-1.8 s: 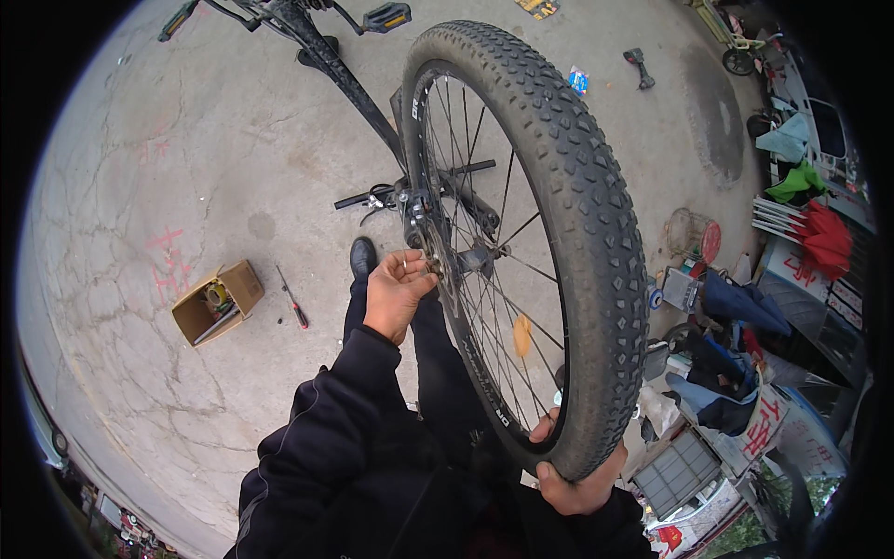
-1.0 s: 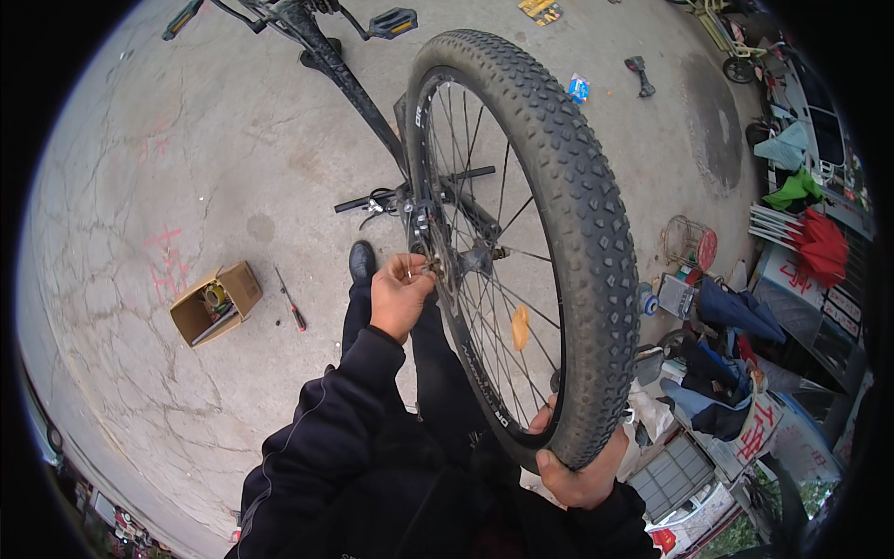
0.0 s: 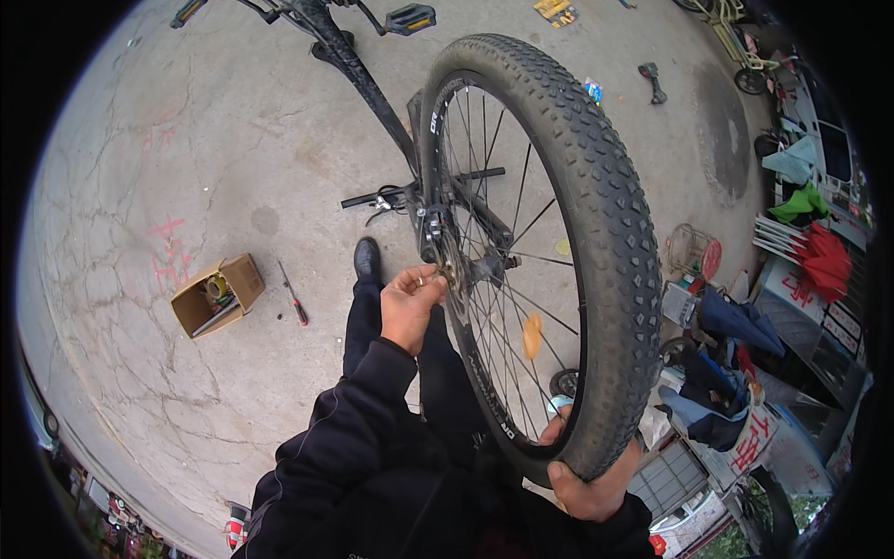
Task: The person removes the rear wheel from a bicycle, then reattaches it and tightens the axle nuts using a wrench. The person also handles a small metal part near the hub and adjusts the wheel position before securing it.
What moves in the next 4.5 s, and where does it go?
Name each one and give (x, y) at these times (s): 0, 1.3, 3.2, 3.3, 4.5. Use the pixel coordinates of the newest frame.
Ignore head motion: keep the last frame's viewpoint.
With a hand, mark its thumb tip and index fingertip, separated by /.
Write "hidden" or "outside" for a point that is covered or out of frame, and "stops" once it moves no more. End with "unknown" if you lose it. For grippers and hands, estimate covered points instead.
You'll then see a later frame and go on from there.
right hand: (555, 470)/(568, 415) (564, 476)/(575, 430) (574, 484)/(587, 434) (573, 484)/(586, 435) (559, 483)/(568, 444)

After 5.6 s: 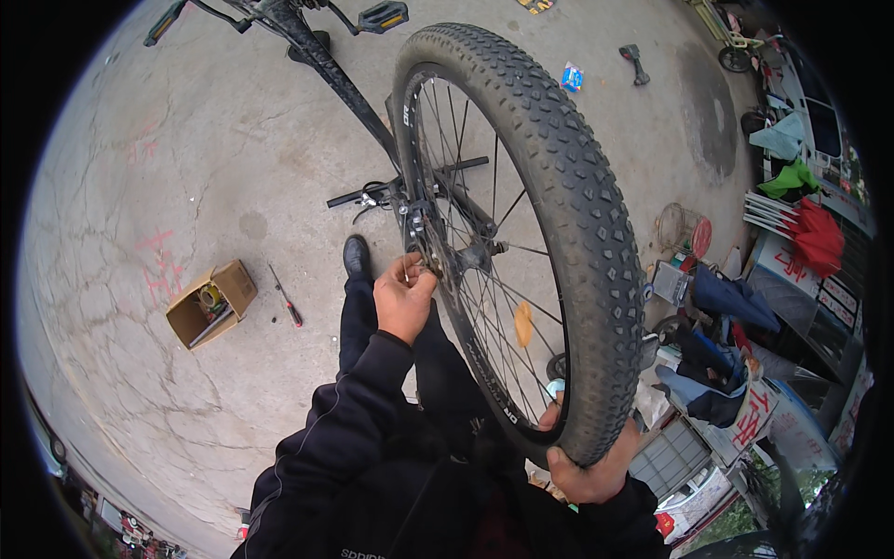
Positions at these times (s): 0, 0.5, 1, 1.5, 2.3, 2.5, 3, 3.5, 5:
bicycle wheel with knobby tire and orange reflector: (510, 252) (509, 252) (507, 256) (507, 251) (498, 251) (492, 250) (497, 252) (505, 255) (479, 259)
left hand: (427, 271)/(420, 257) (421, 268)/(419, 258) (418, 269)/(419, 266) (423, 274)/(420, 266) (422, 271)/(420, 265) (418, 271)/(418, 266) (429, 272)/(424, 261) (425, 274)/(423, 266) (407, 273)/(404, 262)
right hand: (553, 455)/(560, 410) (545, 454)/(555, 417) (547, 455)/(555, 417) (548, 455)/(559, 417) (536, 454)/(544, 408) (538, 449)/(547, 412) (540, 449)/(555, 407) (536, 453)/(551, 406) (495, 466)/(518, 392)

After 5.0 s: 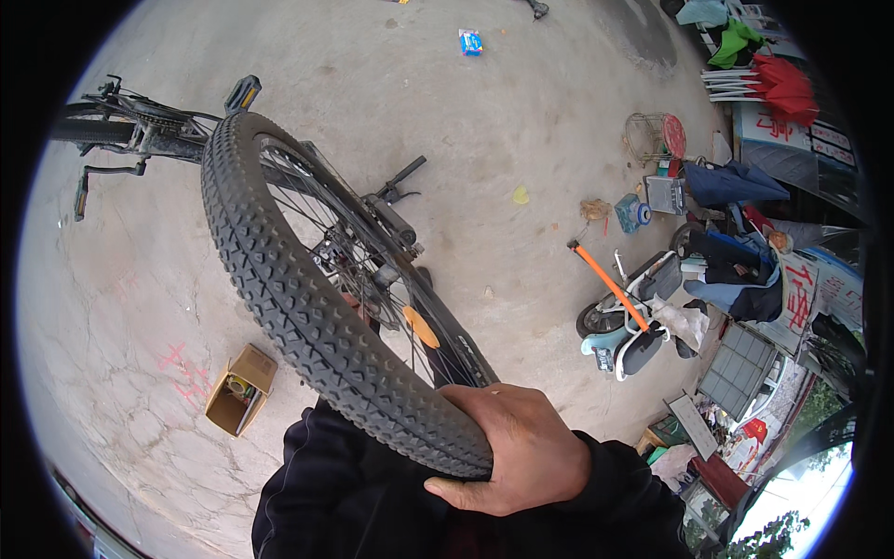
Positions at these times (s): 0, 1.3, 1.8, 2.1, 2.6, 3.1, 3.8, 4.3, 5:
bicycle wheel with knobby tire and orange reflector: (349, 291) (313, 310) (383, 278) (451, 221) (453, 213) (456, 215) (446, 216) (433, 216) (454, 218)
small metal axle nut: hidden hidden hidden (372, 287) (380, 285) (374, 290) (372, 293) (382, 294) (387, 300)
left hand: (363, 307)/(354, 299) (345, 319)/(340, 308) (359, 305)/(355, 299) (370, 289)/(372, 292) (373, 289)/(377, 291) (361, 286)/(372, 294) (374, 297)/(364, 291) (387, 296)/(380, 292) (396, 306)/(378, 297)
right hand: (439, 480)/(444, 401) (412, 260)/(405, 247) (424, 253)/(415, 243) (438, 242)/(435, 232) (444, 242)/(439, 229) (441, 248)/(434, 236) (441, 239)/(437, 229) (448, 245)/(443, 230) (520, 295)/(523, 280)

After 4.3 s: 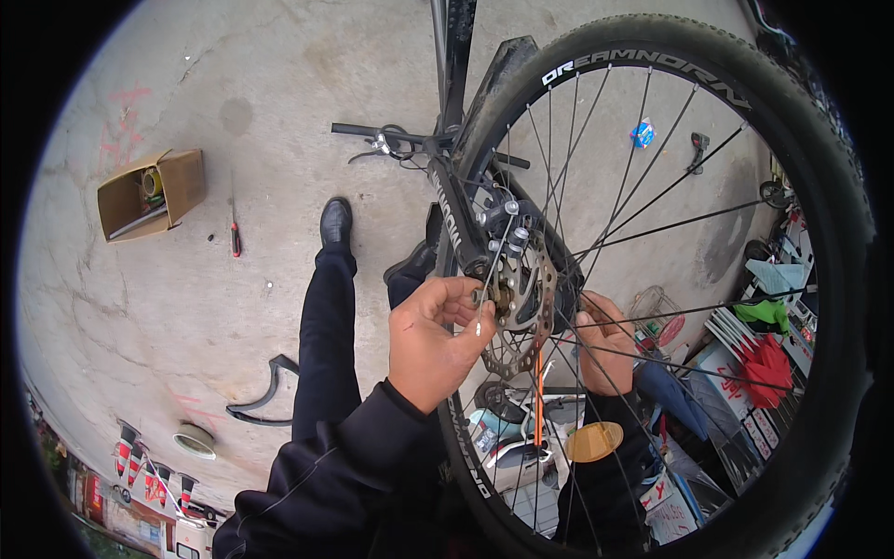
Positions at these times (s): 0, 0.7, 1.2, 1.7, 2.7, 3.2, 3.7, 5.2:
bicycle wheel with knobby tire and orange reflector: (615, 293) (618, 311) (627, 315) (624, 317) (477, 293) (522, 307) (525, 300) (583, 278)
small metal axle nut: (482, 298) (500, 322) (503, 328) (505, 330) hidden hidden hidden (452, 250)
left hand: (490, 309)/(479, 292) (507, 341)/(490, 306) (514, 349)/(493, 309) (512, 350)/(497, 309) (406, 251)/(412, 261) (374, 261)/(383, 248) (380, 277)/(386, 263) (451, 242)/(445, 264)
right hand: (577, 316)/(577, 292) (564, 397)/(567, 382) (564, 419)/(568, 407) (561, 425)/(563, 416) (538, 287)/(534, 261) (546, 292)/(543, 273) (549, 303)/(553, 282) (567, 254)/(547, 270)

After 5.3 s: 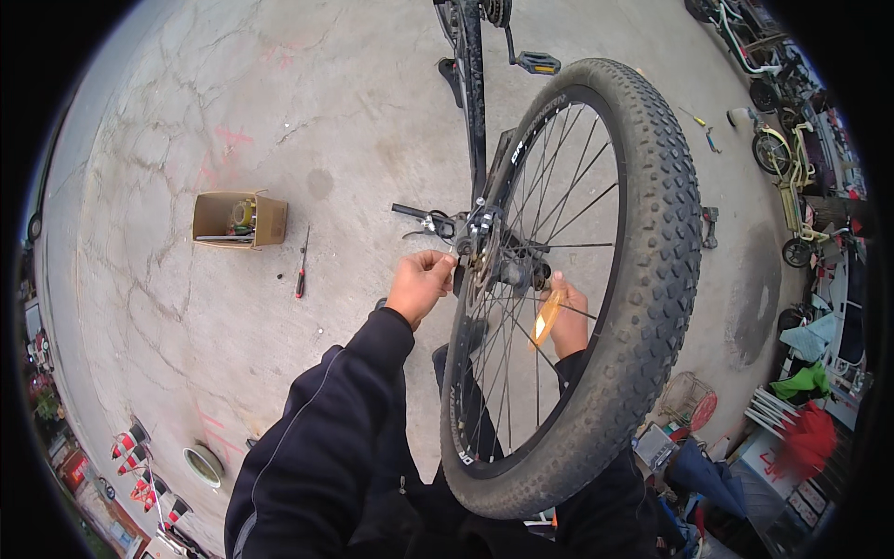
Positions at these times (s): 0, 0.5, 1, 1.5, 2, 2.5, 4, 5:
bicycle wheel with knobby tire and orange reflector: (559, 279) (517, 257) stops
left hand: (450, 247)/(452, 271) (458, 289)/(455, 259) (300, 385)/(310, 390) (302, 402)/(345, 412) (275, 505)/(287, 512) (442, 497)/(442, 493) (433, 539)/(431, 533) (449, 546)/(451, 544)
right hand: (555, 274)/(544, 296) (571, 312)/(560, 335) (421, 431)/(420, 425) (391, 375)/(399, 371) (262, 389)/(280, 396) (236, 307)/(229, 303) (294, 468)/(300, 462) (351, 464)/(359, 456)

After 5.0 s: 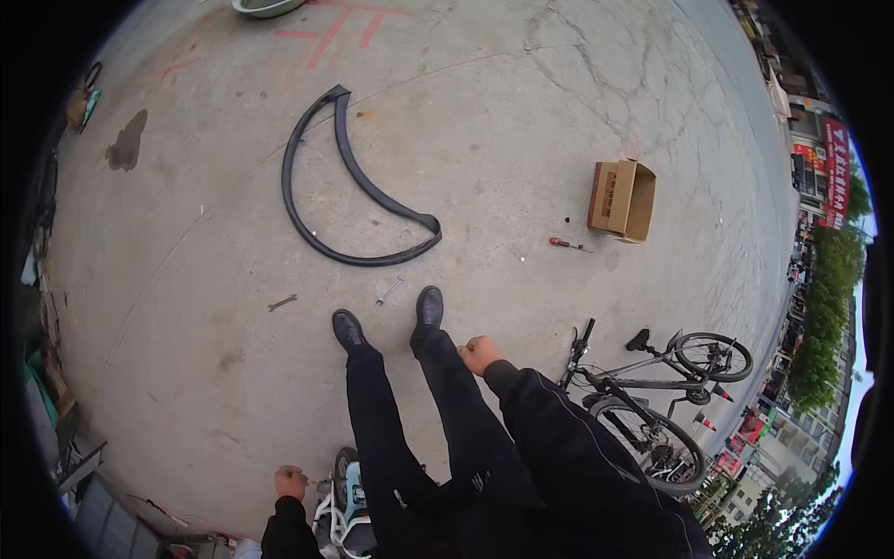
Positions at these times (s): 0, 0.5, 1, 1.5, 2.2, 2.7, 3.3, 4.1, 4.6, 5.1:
dark rusty open-end wrench: (282, 302) (282, 302) (284, 304) (276, 320) (344, 319) (583, 344) (713, 468) (659, 400) (669, 411) (665, 414)
shiny silver open-end wrench: (390, 292) (390, 292) (394, 290) (401, 292) (539, 433) (460, 493) (493, 504) (495, 484) (495, 489) (508, 491)
left hand: (294, 471)/(298, 471) (291, 336)/(290, 336) (281, 316)/(279, 308) (275, 330)/(271, 330) (350, 302)/(353, 306) (597, 341)/(580, 342) (718, 460)/(708, 467) (663, 396)/(658, 396) (665, 413)/(662, 412) (660, 415)/(658, 414)
right hand: (457, 349)/(465, 356) (405, 302)/(410, 307) (397, 297)/(404, 303) (394, 303)/(400, 308) (522, 435)/(517, 437) (456, 493)/(449, 492) (488, 494)/(483, 492) (496, 491)/(488, 488) (498, 498)/(490, 495) (513, 498)/(505, 495)

